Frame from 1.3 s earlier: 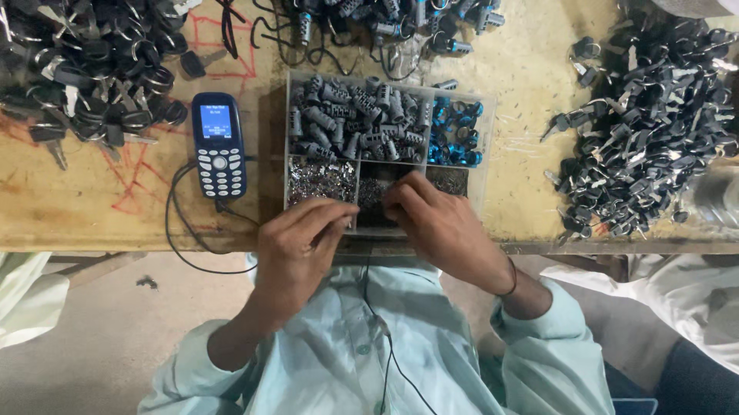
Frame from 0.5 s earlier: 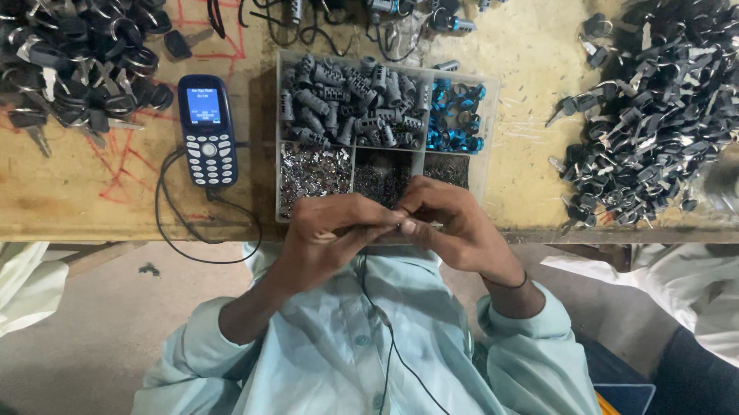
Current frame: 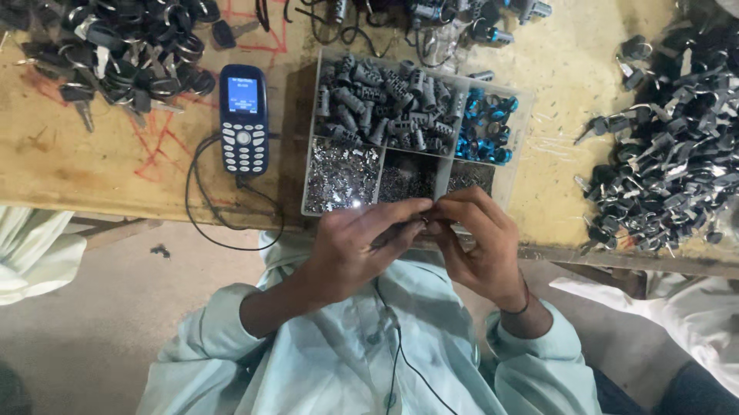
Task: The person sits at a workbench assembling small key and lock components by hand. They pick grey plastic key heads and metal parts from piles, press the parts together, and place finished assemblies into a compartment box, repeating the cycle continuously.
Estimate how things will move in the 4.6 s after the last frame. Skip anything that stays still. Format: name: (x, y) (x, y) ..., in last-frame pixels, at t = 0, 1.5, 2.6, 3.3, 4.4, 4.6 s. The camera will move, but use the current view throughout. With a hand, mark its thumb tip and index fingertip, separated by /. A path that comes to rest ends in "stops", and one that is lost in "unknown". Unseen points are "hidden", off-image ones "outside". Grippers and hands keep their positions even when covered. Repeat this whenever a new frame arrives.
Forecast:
grey lock cylinder: hidden hidden hidden hidden (458, 102) (458, 167)
left hand: (415, 231)/(420, 209) (415, 225)/(417, 215) (481, 224)/(487, 217) (480, 213)/(486, 211) (422, 232)/(424, 227) (421, 219)/(426, 217)
right hand: (434, 222)/(437, 209) (466, 211)/(468, 204) (501, 220)/(501, 214) (497, 221)/(500, 196) (463, 112)/(466, 89) (456, 183)/(455, 157)

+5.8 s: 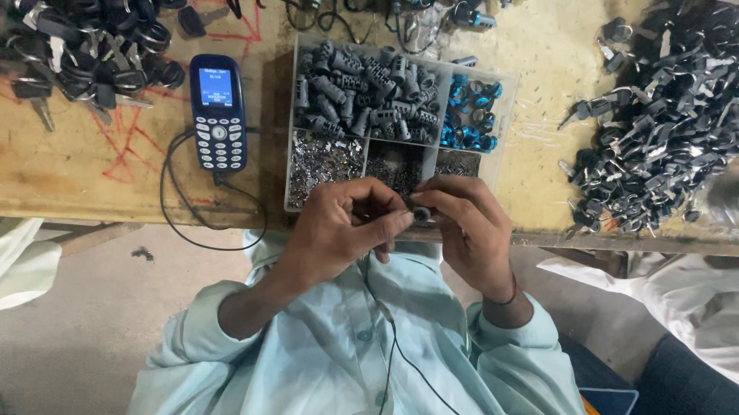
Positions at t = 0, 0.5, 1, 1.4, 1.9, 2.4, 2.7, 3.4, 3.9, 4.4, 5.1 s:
grey lock cylinder: (421, 214) (402, 205) (405, 203) (410, 210) (417, 218) hidden hidden hidden hidden (523, 131) (522, 133)
blue lock cap: hidden hidden hidden hidden (427, 230) (409, 229) (414, 238) (415, 212) hidden hidden (535, 140)
pair of black-headed keys on a ring: hidden hidden hidden hidden hidden hidden hidden (511, 197) hidden hidden (546, 156)
left hand: (405, 219)/(401, 219) (398, 213)/(394, 209) (394, 222)/(399, 194) (400, 231)/(402, 215) (404, 241)/(402, 231) (399, 243)/(404, 228) (398, 240)/(411, 218) (402, 216)/(419, 197) (390, 235)/(410, 216) (342, 191)/(335, 182) (365, 188)/(366, 177)
right hand: (437, 209)/(424, 194) (434, 220)/(415, 203) (400, 220)/(413, 198) (491, 113)/(494, 98) (439, 236)/(433, 217) (423, 236)/(430, 218) (439, 234)/(436, 212) (520, 206)/(509, 198) (446, 249)/(426, 205) (531, 163)/(552, 128) (405, 179)/(401, 171)

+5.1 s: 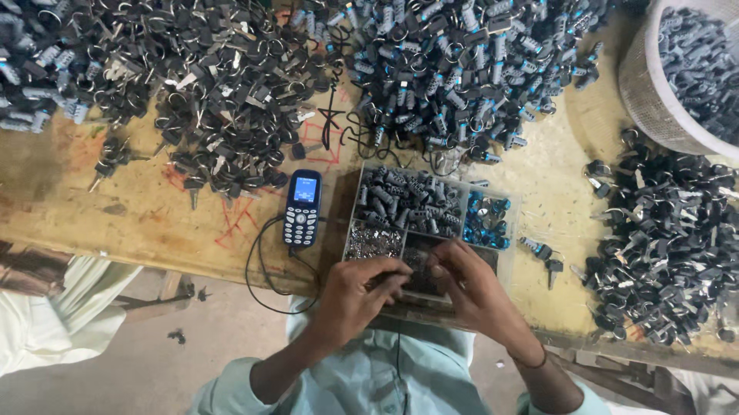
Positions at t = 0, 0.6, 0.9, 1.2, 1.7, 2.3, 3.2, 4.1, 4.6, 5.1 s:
grey lock cylinder: hidden hidden hidden hidden hidden hidden (458, 201) (446, 295) (447, 281) (446, 286)
left hand: (400, 279)/(402, 270) (428, 283)/(434, 272) (429, 283)/(430, 277) (428, 285)/(429, 280) (436, 286)/(441, 284) (436, 300)/(437, 293) (422, 292)/(426, 293) (434, 299)/(428, 298) (436, 300)/(434, 285) (437, 309)/(440, 296)
right hand: (434, 274)/(431, 267) (447, 280)/(439, 274) (452, 280)/(451, 272) (468, 291)/(477, 279) (454, 295)/(459, 287) (452, 300)/(459, 293) (466, 206)/(461, 194) (456, 293)/(449, 278) (453, 306)/(451, 274) (499, 227)/(504, 219)

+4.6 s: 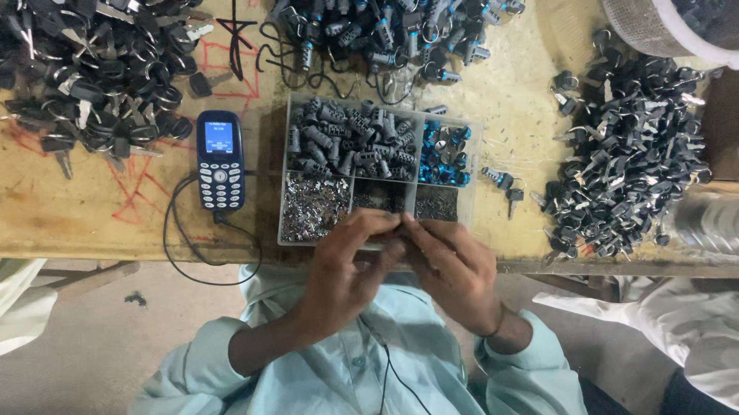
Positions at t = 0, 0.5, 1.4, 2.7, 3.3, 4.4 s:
grey lock cylinder: (491, 174) (491, 174) (491, 174) (385, 208) (497, 83) hidden
blue lock cap: (500, 179) (500, 179) (500, 179) (396, 213) (498, 67) hidden
pair of black-headed keys on a ring: (513, 193) (513, 193) (513, 193) (410, 232) (496, 55) hidden
grey lock cylinder: (403, 225) (402, 231) (401, 242) (381, 239) hidden hidden
blue lock cap: hidden hidden (406, 247) (390, 240) hidden hidden
left hand: (393, 248)/(389, 232) (395, 254)/(397, 240) (387, 272)/(394, 256) (381, 250)/(390, 227) (350, 251)/(343, 246) (360, 229)/(361, 219)
right hand: (411, 250)/(407, 218) (458, 156)/(463, 146) (419, 251)/(414, 240) (406, 257)/(444, 232) (455, 200)/(486, 149) (391, 221)/(394, 211)

